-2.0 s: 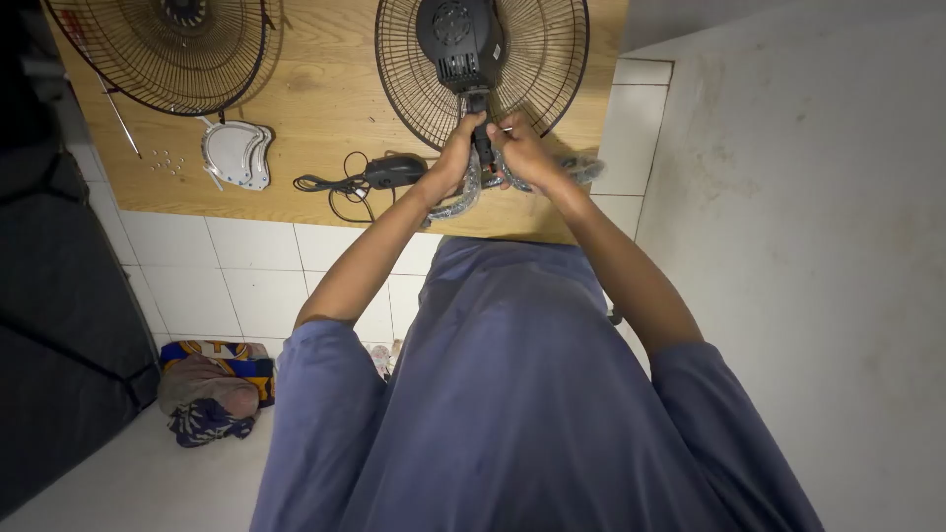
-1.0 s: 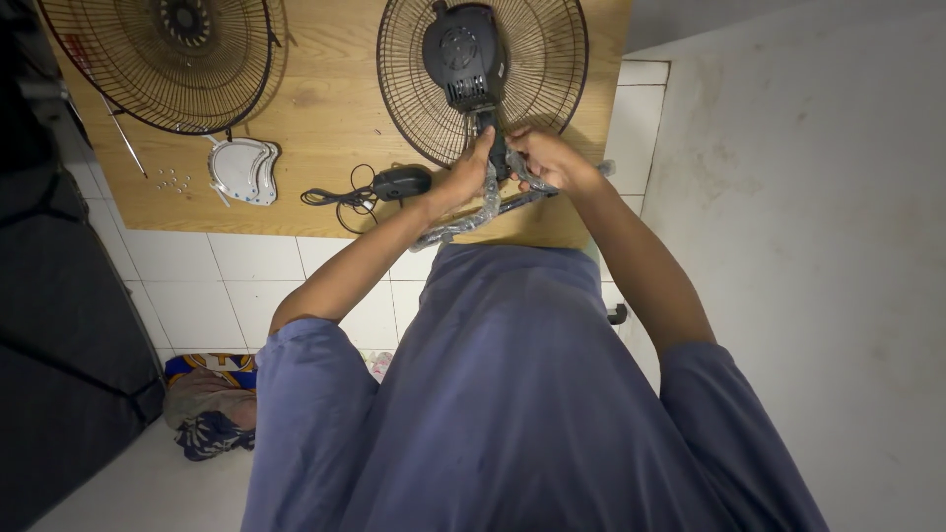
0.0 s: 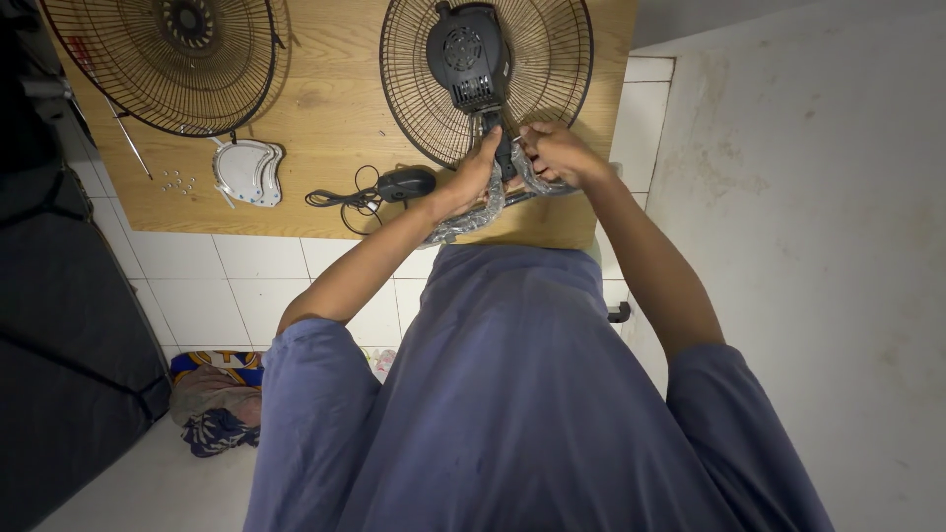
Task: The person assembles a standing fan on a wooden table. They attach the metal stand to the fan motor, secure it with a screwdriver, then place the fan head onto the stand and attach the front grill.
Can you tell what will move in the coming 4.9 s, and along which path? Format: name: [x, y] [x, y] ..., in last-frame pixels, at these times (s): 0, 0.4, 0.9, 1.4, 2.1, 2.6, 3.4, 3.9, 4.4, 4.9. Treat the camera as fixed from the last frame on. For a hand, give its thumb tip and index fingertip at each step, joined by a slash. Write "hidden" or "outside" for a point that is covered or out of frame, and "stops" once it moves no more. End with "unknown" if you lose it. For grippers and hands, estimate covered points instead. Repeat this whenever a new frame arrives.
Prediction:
plastic-wrapped metal fan stand: [511, 199] [511, 202] [512, 203] [513, 206] [507, 213] [495, 222] [485, 221] [484, 224] [508, 220] [520, 207]
black fan motor with rear grill: [470, 56] [471, 53] [475, 55] [474, 58] [476, 65] [476, 65] [479, 62] [486, 60] [498, 58] [503, 39]
left hand: [497, 129]/[517, 148] [488, 125]/[509, 157] [494, 128]/[510, 161] [492, 131]/[520, 159] [507, 189]/[490, 211] [503, 191]/[470, 217] [490, 190]/[461, 220] [478, 186]/[477, 205] [495, 176]/[498, 173] [508, 171]/[495, 135]
right hand: [524, 127]/[516, 142] [520, 132]/[511, 147] [522, 138]/[518, 149] [521, 139]/[518, 148] [524, 143]/[519, 150] [517, 161]/[511, 162] [474, 148]/[508, 169] [479, 150]/[492, 163] [501, 150]/[519, 164] [512, 136]/[544, 147]

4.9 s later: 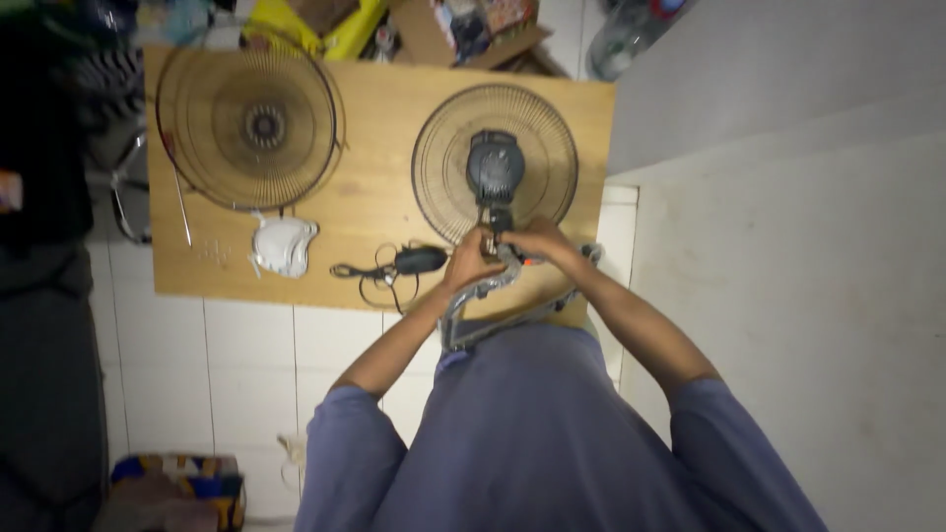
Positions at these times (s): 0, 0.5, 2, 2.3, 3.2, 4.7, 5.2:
black fan motor with rear grill: [495, 166] [494, 164] [497, 166] [491, 173] [491, 171] [496, 188] [494, 176]
left hand: [500, 265]/[489, 237] [498, 256]/[494, 230] [506, 243]/[496, 257] [515, 258]/[508, 266] [516, 272]/[512, 265] [491, 249]/[497, 242] [499, 253]/[502, 248]

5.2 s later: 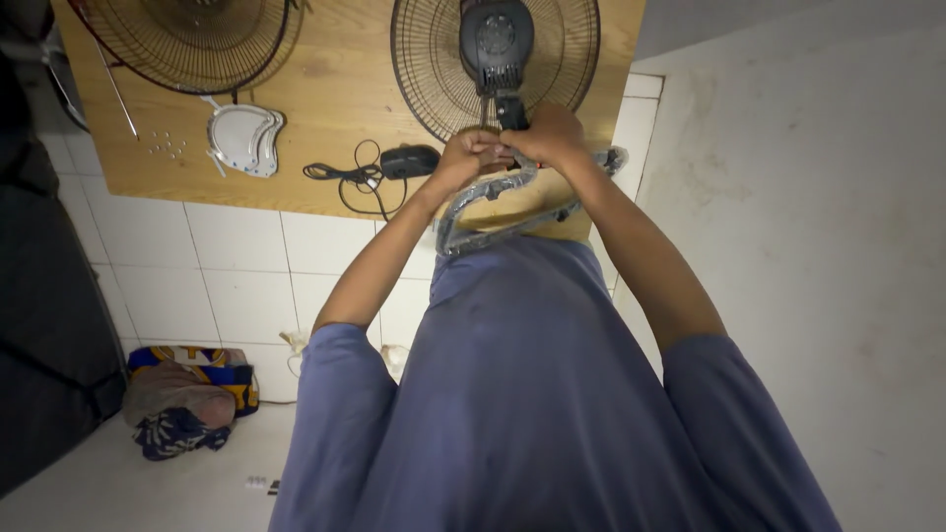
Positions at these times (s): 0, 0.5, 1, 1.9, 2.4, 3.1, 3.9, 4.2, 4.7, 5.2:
plastic-wrapped metal fan stand: [520, 204] [506, 202] [501, 199] [509, 194] [505, 191] [505, 186] [527, 186] [537, 187] [532, 173] [527, 164]
black fan motor with rear grill: [497, 41] [487, 34] [484, 34] [485, 33] [480, 30] [479, 31] [476, 37] [476, 41] [469, 37] [464, 30]
right hand: [507, 137]/[533, 141] [496, 130]/[520, 148] [493, 128]/[516, 146] [501, 126]/[515, 133] [496, 123]/[517, 131] [501, 117]/[516, 128] [500, 139]/[532, 136] [510, 143]/[539, 138] [487, 130]/[511, 129] [489, 124]/[517, 119]

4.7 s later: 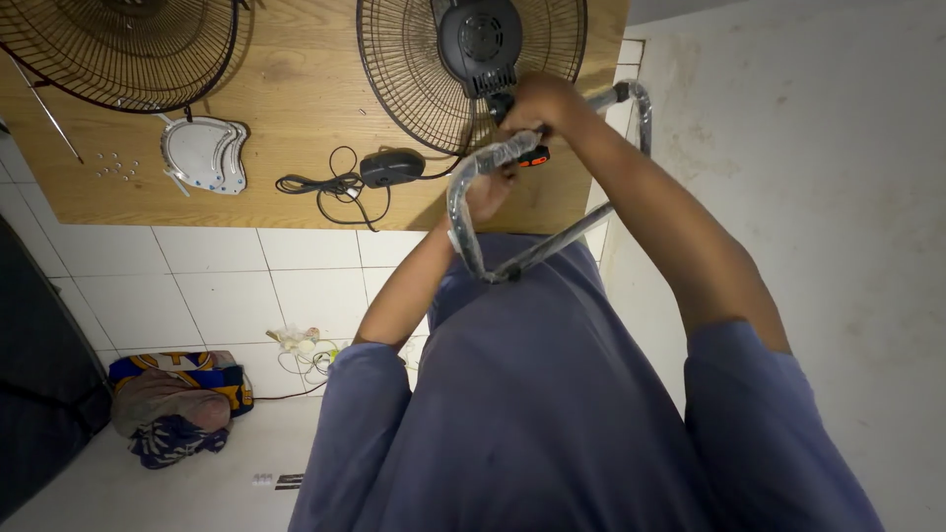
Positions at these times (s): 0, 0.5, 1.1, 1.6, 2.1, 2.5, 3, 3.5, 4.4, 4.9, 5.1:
plastic-wrapped metal fan stand: [548, 182] [543, 172] [527, 179] [529, 169] [526, 162] [521, 161] [520, 166] [517, 166] [513, 171] stops
black fan motor with rear grill: [479, 40] [472, 33] [482, 27] [487, 22] [492, 15] [492, 15] [488, 18] [486, 16] [482, 14] [482, 3] [481, 14]
left hand: [494, 149]/[509, 139] [502, 138]/[509, 143] [493, 131]/[506, 136] [491, 124]/[510, 130] [485, 146]/[487, 137] [494, 135]/[492, 127] [492, 129]/[491, 123] [491, 128]/[489, 121] stops
right hand: [500, 139]/[524, 136] [502, 132]/[530, 125] [497, 123]/[522, 125] [493, 124]/[522, 124] [491, 118]/[517, 123] [498, 117]/[503, 124] [493, 113]/[512, 119] [491, 111]/[508, 117] [498, 110]/[514, 119] [494, 102]/[507, 109] [492, 99]/[497, 106]

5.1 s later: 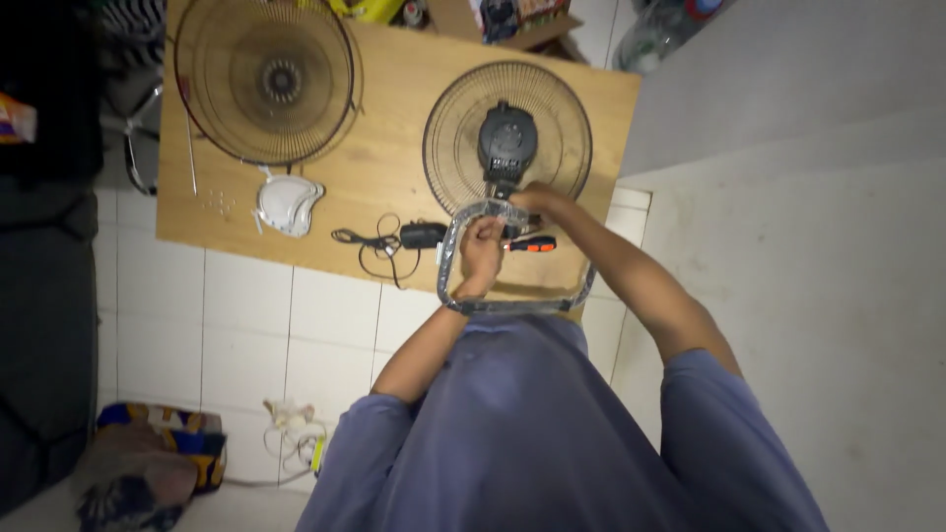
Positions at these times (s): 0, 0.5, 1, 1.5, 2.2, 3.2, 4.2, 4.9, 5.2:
right hand: [509, 203]/[512, 209] [513, 204]/[519, 210] [514, 205]/[520, 211] [511, 211]/[519, 215] [514, 210]/[522, 215] [517, 212]/[524, 216] stops

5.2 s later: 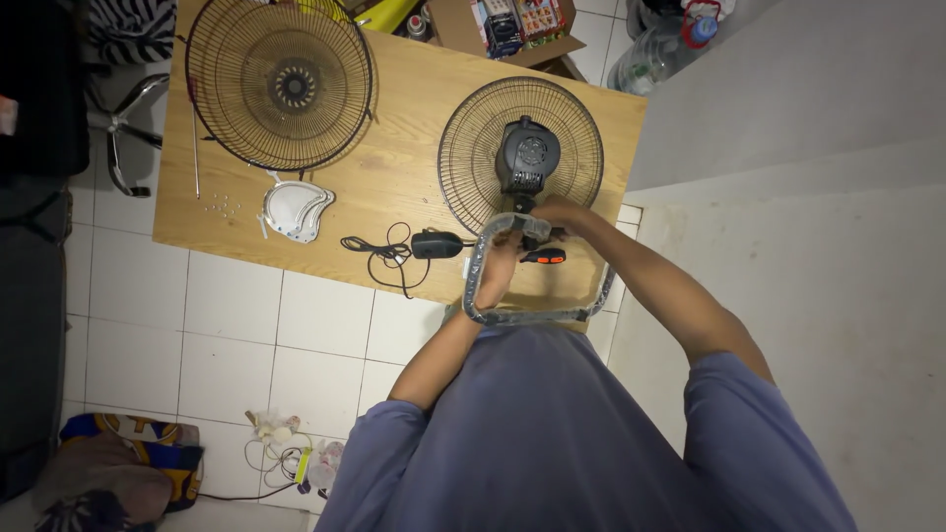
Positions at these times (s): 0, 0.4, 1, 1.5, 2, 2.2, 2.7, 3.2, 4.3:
left hand: [519, 232]/[517, 227] [519, 238]/[531, 234] [521, 234]/[521, 230] [522, 237]/[523, 230] [525, 232]/[524, 226] [525, 231]/[525, 224] [516, 226]/[520, 218] [515, 223]/[519, 218] [541, 248]/[524, 226]

